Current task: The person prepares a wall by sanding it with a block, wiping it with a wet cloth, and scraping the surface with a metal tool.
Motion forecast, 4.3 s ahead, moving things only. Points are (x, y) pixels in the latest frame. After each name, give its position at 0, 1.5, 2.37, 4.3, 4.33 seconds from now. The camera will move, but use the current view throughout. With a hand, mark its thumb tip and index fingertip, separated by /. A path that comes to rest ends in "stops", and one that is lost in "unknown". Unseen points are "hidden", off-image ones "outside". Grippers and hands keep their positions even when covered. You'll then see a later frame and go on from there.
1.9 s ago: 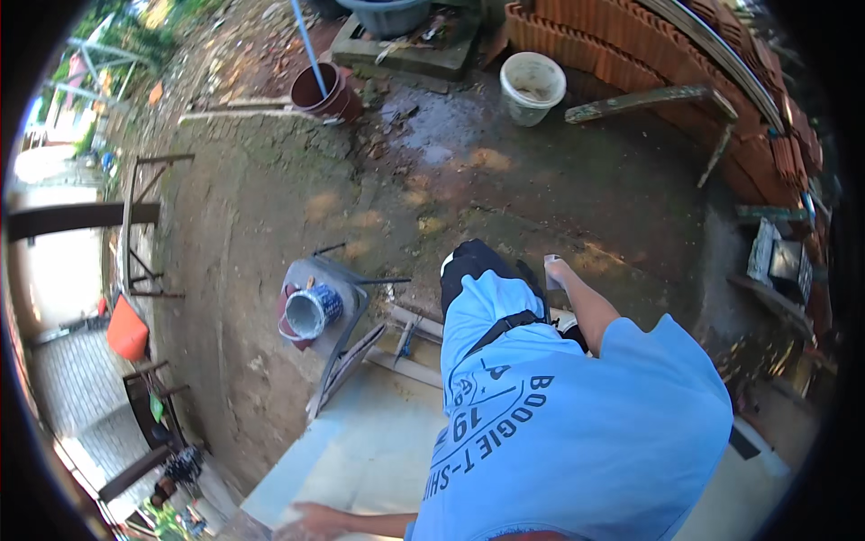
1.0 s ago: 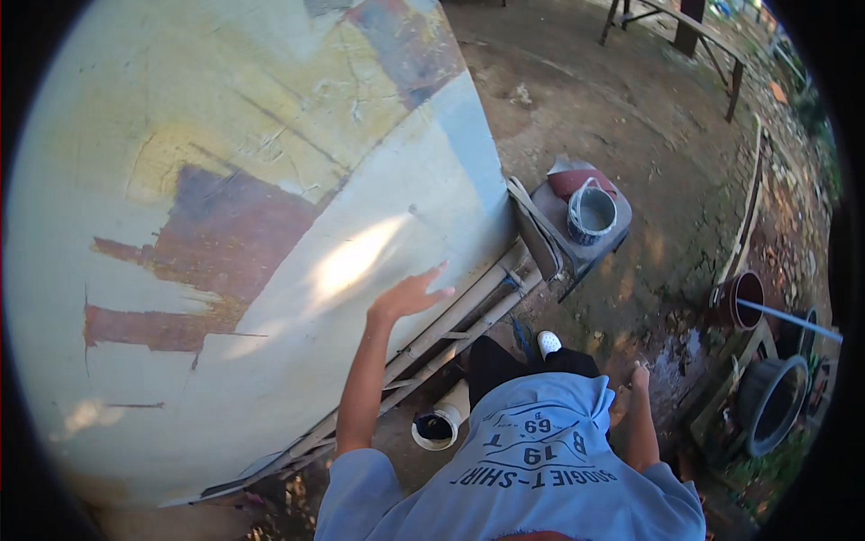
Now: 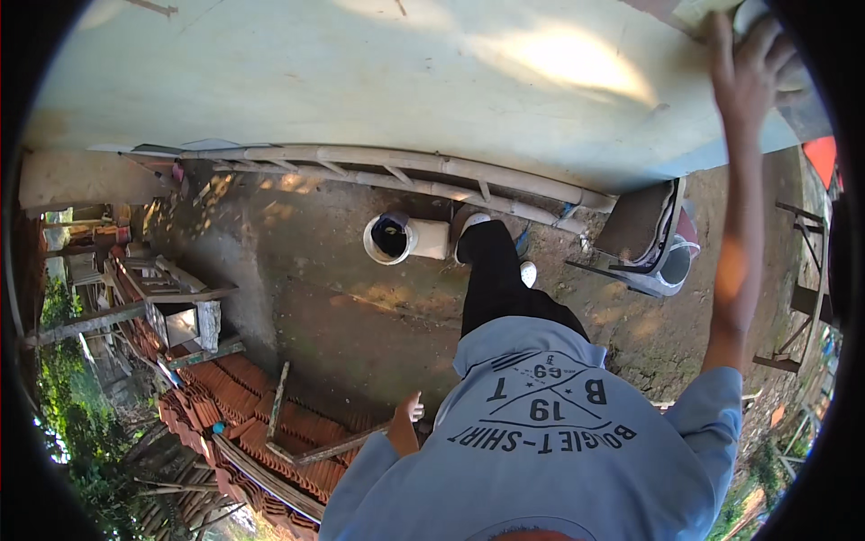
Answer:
small sandpaper sheet: hidden (526, 239) (418, 290) (661, 263) (661, 262)
left hand: (422, 388)/(420, 395) (425, 336)/(423, 329) (400, 290)/(398, 273) (384, 354)/(376, 358) (386, 355)/(378, 358)

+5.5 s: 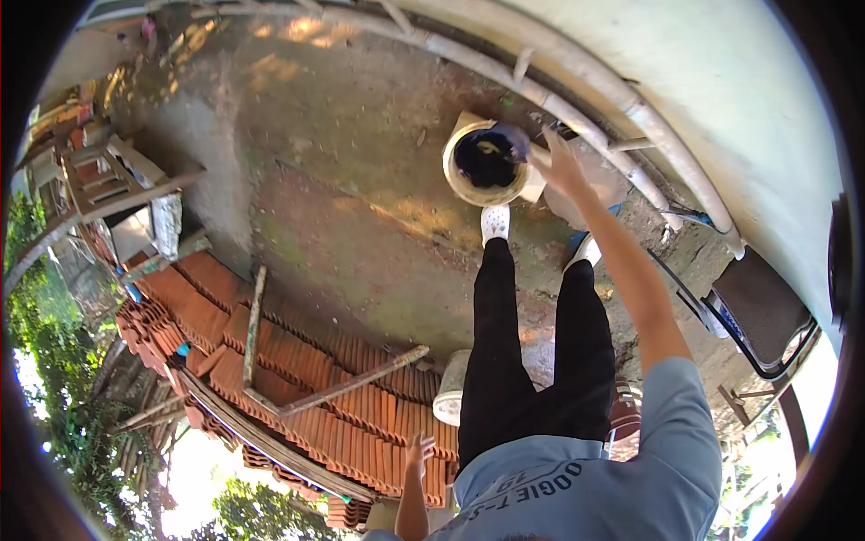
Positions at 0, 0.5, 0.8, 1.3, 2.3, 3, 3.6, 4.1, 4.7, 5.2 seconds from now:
black cloth: (489, 156) (484, 163) (492, 162) (492, 167) (499, 182) (501, 183) (496, 192) (498, 182) (482, 181) (493, 191)
left hand: (422, 434)/(425, 434) (463, 470)/(469, 471) (464, 477)/(473, 478) (482, 477)/(488, 478) (480, 166)/(497, 170) (495, 188)/(503, 182) (485, 178)/(502, 180) (512, 177)/(502, 184) (471, 168)/(489, 182) (500, 182)/(514, 187)
right hand: (541, 158)/(551, 136) (503, 187)/(507, 180) (484, 181)/(496, 148) (494, 172)/(504, 166) (493, 204)/(502, 187) (498, 152)/(496, 155) (481, 168)/(486, 172) (486, 160)/(494, 160) (502, 185)/(469, 158) (498, 178)/(482, 172)

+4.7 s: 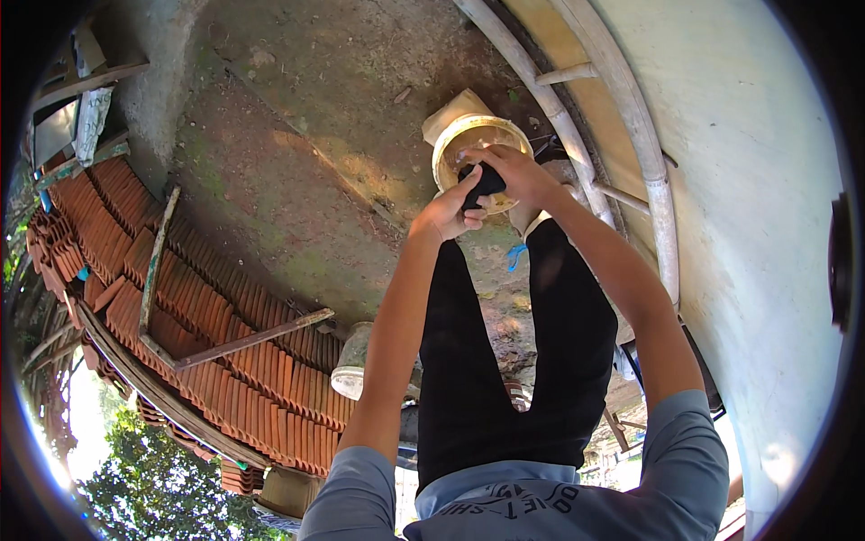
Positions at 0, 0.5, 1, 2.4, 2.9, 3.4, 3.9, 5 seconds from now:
black cloth: (481, 184) (489, 200) (489, 171) (492, 179) (492, 175) (472, 205) (491, 203) (474, 173)
left hand: (475, 165)/(487, 187) (501, 192)/(509, 201) (483, 179)/(478, 166) (506, 173)/(480, 169) (497, 160)/(478, 162) (485, 185)/(476, 181) (473, 189)/(472, 183) (472, 168)/(471, 160)
right hand: (496, 192)/(474, 150) (496, 184)/(482, 172) (490, 176)/(496, 169) (489, 179)/(489, 174) (481, 192)/(482, 183) (486, 209)/(496, 208) (525, 227)/(528, 219) (489, 157)/(496, 155)

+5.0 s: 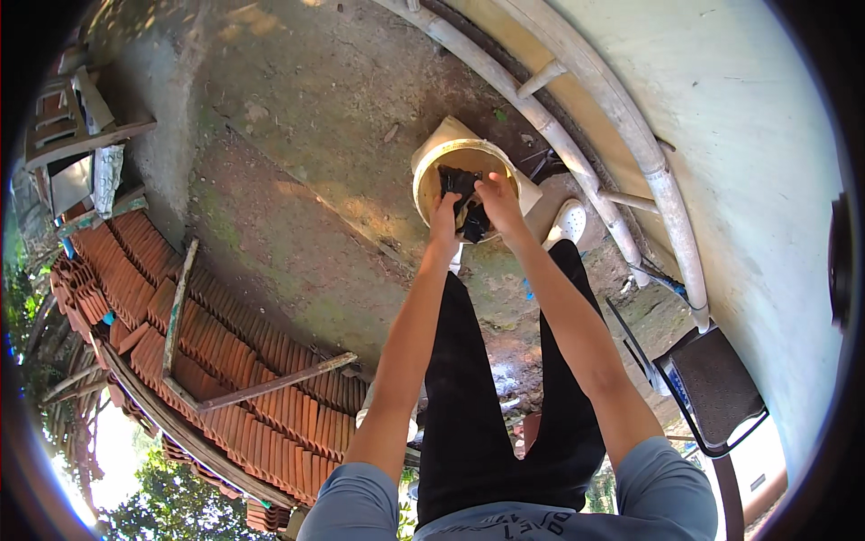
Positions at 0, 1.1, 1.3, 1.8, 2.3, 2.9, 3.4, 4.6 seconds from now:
black cloth: (464, 199) (475, 181) (465, 193) (458, 190) (458, 188) (448, 209) (455, 286) outside
left hand: (459, 194)/(459, 186) (455, 180)/(466, 182) (451, 179)/(455, 178) (469, 180)/(460, 172) (458, 166)/(453, 165) (448, 176)/(452, 182) (441, 249)/(437, 223) outside
right hand: (477, 180)/(485, 177) (493, 154)/(489, 163) (475, 181)/(487, 191) (478, 180)/(482, 180) (482, 174)/(471, 193) (455, 204)/(470, 210) (473, 299)/(468, 274) unknown

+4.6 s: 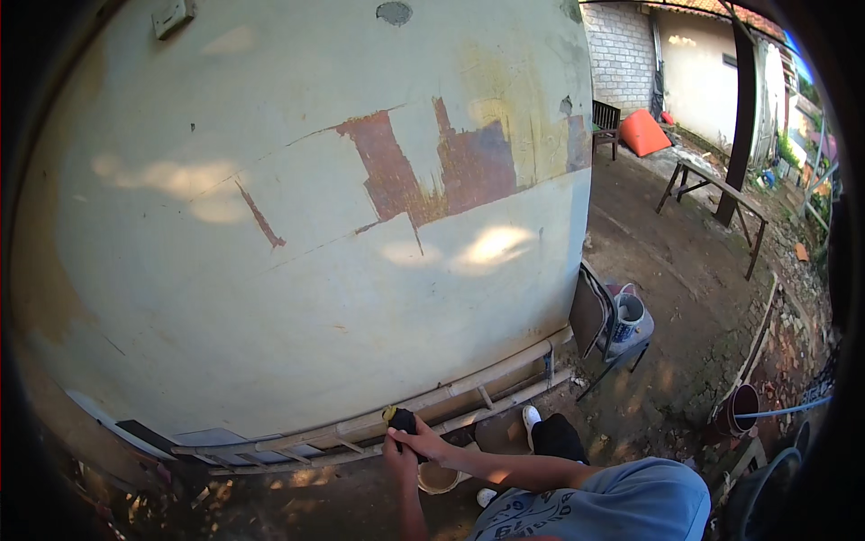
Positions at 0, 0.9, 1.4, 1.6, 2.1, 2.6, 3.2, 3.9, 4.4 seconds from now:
black cloth: (401, 423) (576, 64) (568, 62) (567, 75) (552, 17) (567, 88) hidden hidden (524, 33)
left hand: (400, 433)/(396, 428) (468, 332)/(461, 329) (442, 259)/(418, 262) (441, 251)/(414, 261) (439, 257)/(416, 265) (435, 260)/(417, 263) (414, 296)/(416, 272) (421, 282)/(426, 261) (434, 284)/(423, 264)
right hand: (395, 426)/(397, 421) (576, 78)/(584, 55) (570, 82)/(570, 55) (569, 94)/(569, 66) (561, 29)/(557, 5) (576, 102)/(567, 78) outside outside (542, 46)/(525, 25)

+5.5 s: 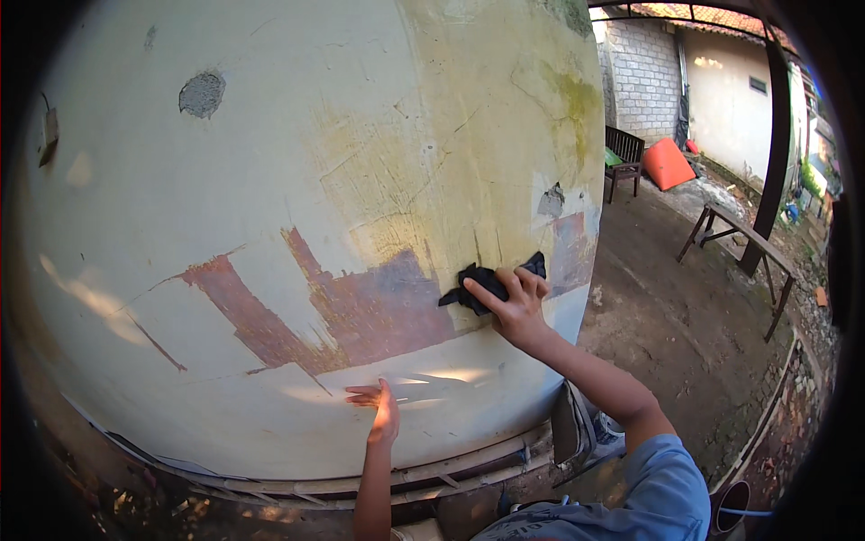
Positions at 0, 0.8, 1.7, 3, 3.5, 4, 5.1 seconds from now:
black cloth: (487, 285) hidden hidden hidden (417, 369) hidden hidden
left hand: (354, 398)/(358, 375) (371, 400)/(360, 383) (384, 405)/(358, 391) (391, 402)/(356, 389) (342, 382)/(285, 385) (339, 385)/(285, 388) (318, 388)/(272, 395)
right hand: (501, 303)/(472, 281) outside outside (323, 102)/(278, 74) (415, 374)/(404, 367) (346, 162)/(307, 138) (453, 172)/(435, 145)

